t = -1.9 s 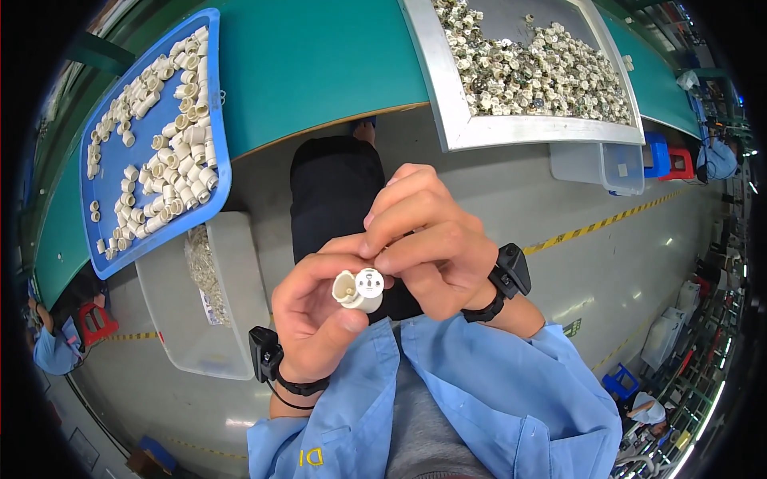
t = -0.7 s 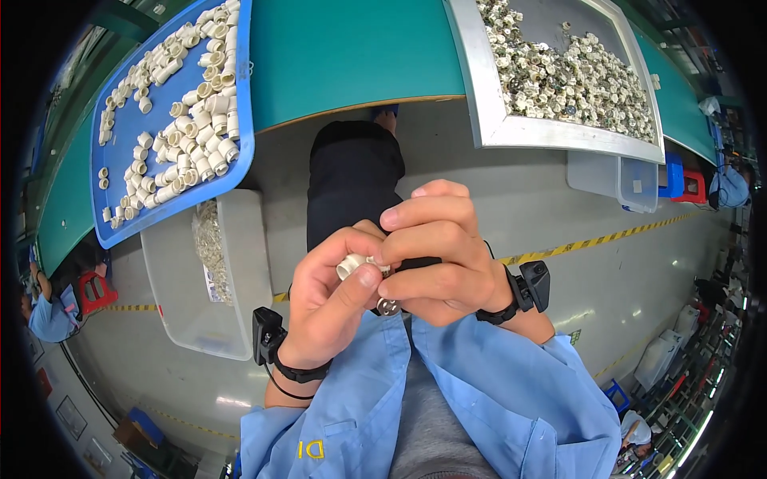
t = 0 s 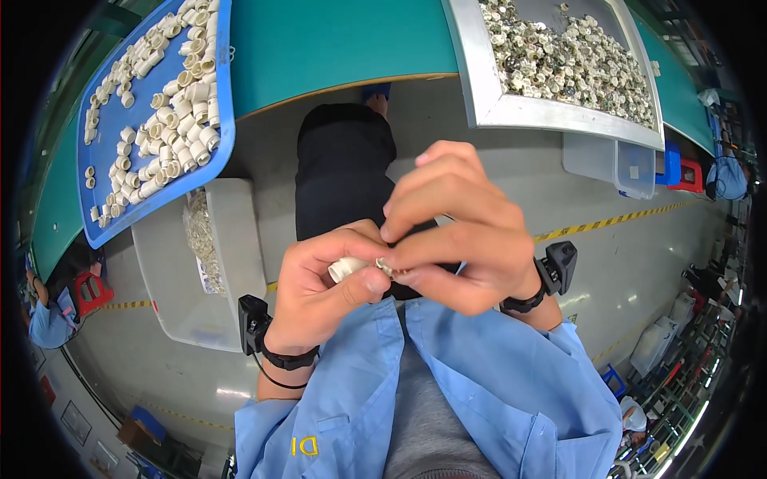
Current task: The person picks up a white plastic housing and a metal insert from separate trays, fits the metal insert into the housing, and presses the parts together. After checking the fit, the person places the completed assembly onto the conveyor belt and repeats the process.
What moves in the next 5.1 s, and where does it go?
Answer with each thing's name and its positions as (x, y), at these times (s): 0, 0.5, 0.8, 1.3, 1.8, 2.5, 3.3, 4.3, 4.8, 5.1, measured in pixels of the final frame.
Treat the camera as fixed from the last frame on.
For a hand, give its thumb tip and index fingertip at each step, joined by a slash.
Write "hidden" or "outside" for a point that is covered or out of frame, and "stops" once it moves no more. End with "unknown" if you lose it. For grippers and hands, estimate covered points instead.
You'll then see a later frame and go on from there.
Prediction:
white plastic housing: (346, 269) (349, 269) (352, 269) (350, 272) (348, 254) (362, 247) (379, 263) (353, 127) (350, 108) (348, 110)
metal insert with round disc: (385, 266) (387, 255) (387, 251) (385, 274) (401, 247) (371, 246) (395, 263) (354, 117) (349, 97) (346, 99)
left hand: (382, 278)/(393, 264) (384, 269)/(393, 253) (388, 264)/(397, 245) (385, 288)/(390, 267) (358, 262)/(369, 235) (346, 238)/(386, 218) (381, 270)/(402, 239) (351, 124)/(364, 117) (345, 103)/(368, 103) (343, 106)/(371, 114)
right hand: (398, 266)/(400, 261) (404, 256)/(392, 244) (404, 263)/(389, 245) (398, 274)/(386, 264) (416, 250)/(404, 241) (387, 247)/(376, 228) (411, 262)/(401, 252) (362, 151)/(367, 121) (360, 123)/(364, 101) (360, 125)/(365, 108)

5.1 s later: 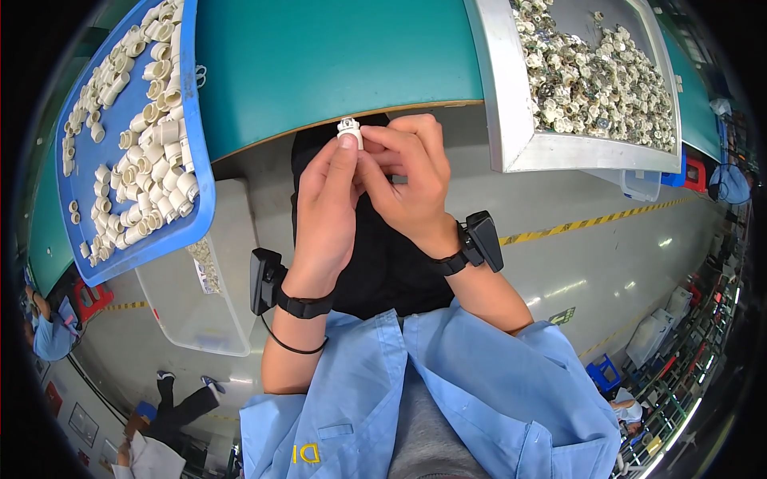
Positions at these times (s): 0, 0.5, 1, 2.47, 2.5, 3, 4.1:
white plastic housing: (350, 138) (351, 131) (349, 132) (390, 273) (395, 307) (386, 435) hidden
metal insert with round disc: (348, 125) (349, 121) (349, 120) (400, 267) (402, 302) (397, 421) hidden
left hand: (344, 137)/(378, 142) (348, 135)/(380, 145) (344, 134)/(376, 147) (383, 265)/(413, 265) (385, 292)/(415, 284) (407, 431)/(406, 397) (230, 321)/(257, 302)
right hand: (364, 152)/(370, 136) (362, 153)/(370, 136) (362, 153)/(367, 136) (401, 267)/(373, 217) (404, 287)/(375, 235) (400, 431)/(390, 436) unknown

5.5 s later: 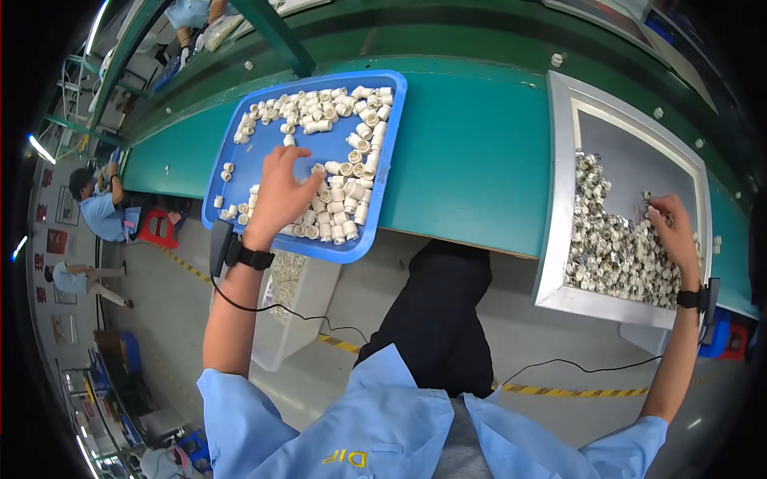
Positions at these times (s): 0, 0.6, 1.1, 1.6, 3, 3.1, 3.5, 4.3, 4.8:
white plastic housing: (318, 170) (308, 179) (377, 324) (408, 360) (421, 377) (420, 377) (416, 369) (416, 372) (446, 359)
metal insert with round disc: hidden (646, 212) (653, 207) (648, 221) (457, 380) (455, 381) (460, 373) (459, 380) (469, 364)
left hand: (313, 169)/(303, 155) (318, 185)/(309, 174) (381, 333)/(375, 321) (427, 370)/(427, 359) (444, 387)/(471, 373) (442, 391)/(469, 375) (449, 377)/(466, 359) (440, 386)/(458, 370) (448, 374)/(464, 338)
right hand: (656, 212)/(657, 205) (653, 220)/(654, 209) (657, 214)/(655, 199) (652, 234)/(656, 208) (471, 383)/(469, 380) (470, 384)/(466, 383) (466, 372)/(466, 367) (463, 383)/(464, 372) (466, 373)/(472, 361)

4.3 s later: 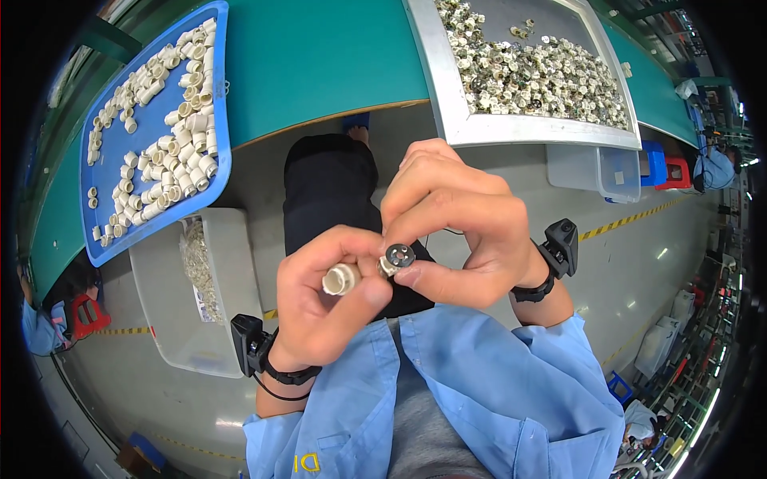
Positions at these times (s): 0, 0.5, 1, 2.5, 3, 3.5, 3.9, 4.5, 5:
white plastic housing: (340, 279) (373, 250) (384, 258) (346, 197) (336, 148) (334, 146) (337, 148) (338, 181) (395, 434)
metal insert with round disc: (395, 259) (401, 237) (403, 252) (346, 185) (336, 138) (333, 137) (336, 141) (337, 167) (400, 413)
left hand: (377, 280)/(388, 247) (385, 266)/(376, 207) (392, 272)/(387, 216) (359, 197)/(340, 178) (328, 149)/(356, 156) (327, 141)/(352, 152) (327, 137)/(352, 149) (333, 188)/(361, 190) (384, 456)/(415, 419)
right hand: (405, 262)/(395, 242) (405, 252)/(401, 229) (414, 264)/(402, 242) (362, 200)/(348, 169) (339, 166)/(338, 136) (342, 161)/(345, 139) (347, 161)/(342, 135) (348, 198)/(340, 172) (401, 451)/(382, 435)

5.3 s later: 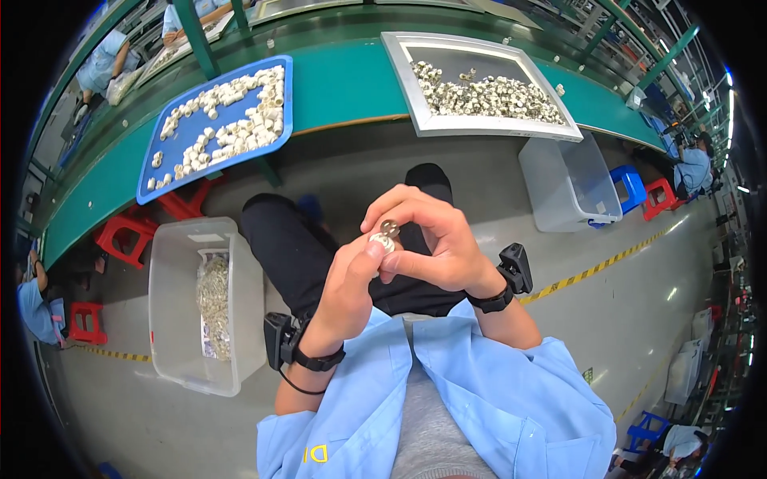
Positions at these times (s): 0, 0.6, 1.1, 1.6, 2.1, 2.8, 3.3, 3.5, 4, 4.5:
white plastic housing: (381, 244) (430, 75) (432, 34) (439, 33) (439, 33) (439, 33) hidden hidden hidden hidden
metal insert with round disc: (387, 232) (437, 77) (440, 34) (444, 31) (444, 31) (444, 31) hidden hidden hidden hidden
white plastic housing: hidden hidden hidden hidden hidden (217, 113) (354, 89) (344, 90) (345, 101) (333, 103)
metal insert with round disc: hidden hidden hidden hidden hidden (428, 64) (373, 78) (365, 77) (356, 95) (351, 96)
left hand: (373, 244)/(394, 267) (387, 214)/(391, 231) (400, 248)/(399, 254) (377, 214)/(375, 219) (262, 122)/(264, 122) (221, 114)/(217, 115) (351, 87)/(359, 88) (344, 88)/(349, 88) (343, 90)/(363, 102) (345, 101)/(353, 100)
right hand: (384, 265)/(377, 239) (429, 78)/(433, 67) (430, 33)/(438, 30) (446, 66)/(446, 60) (448, 77)/(451, 75) (431, 65)/(428, 62) (378, 86)/(385, 70) (373, 85)/(374, 65) (368, 98)/(352, 80) (362, 100)/(353, 82)

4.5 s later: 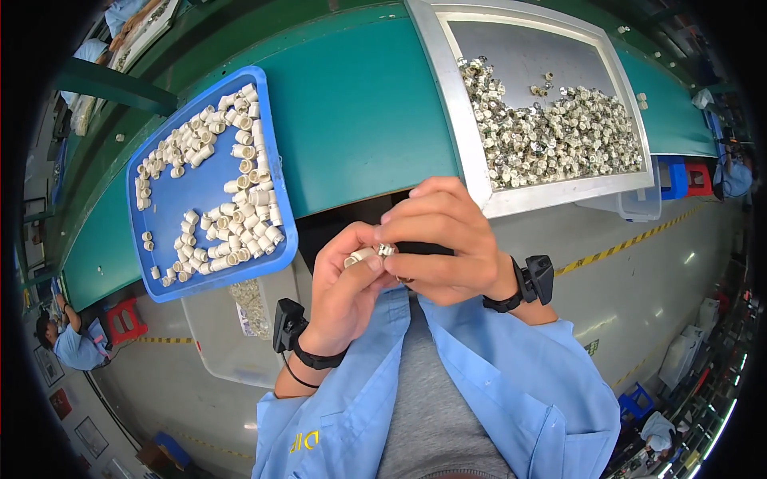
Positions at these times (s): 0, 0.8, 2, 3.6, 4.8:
white plastic housing: (358, 259) (370, 274) (377, 247) (392, 222) (384, 213)
metal insert with round disc: (386, 251) (404, 272) (387, 245) (384, 216) (383, 205)
left hand: (377, 259)/(388, 240) (395, 279)/(399, 259) (383, 253)/(365, 230) (395, 228)/(402, 231) (382, 209)/(401, 224)
right hand: (403, 251)/(388, 254) (419, 269)/(401, 261) (402, 249)/(396, 229) (388, 241)/(382, 215) (387, 225)/(383, 214)

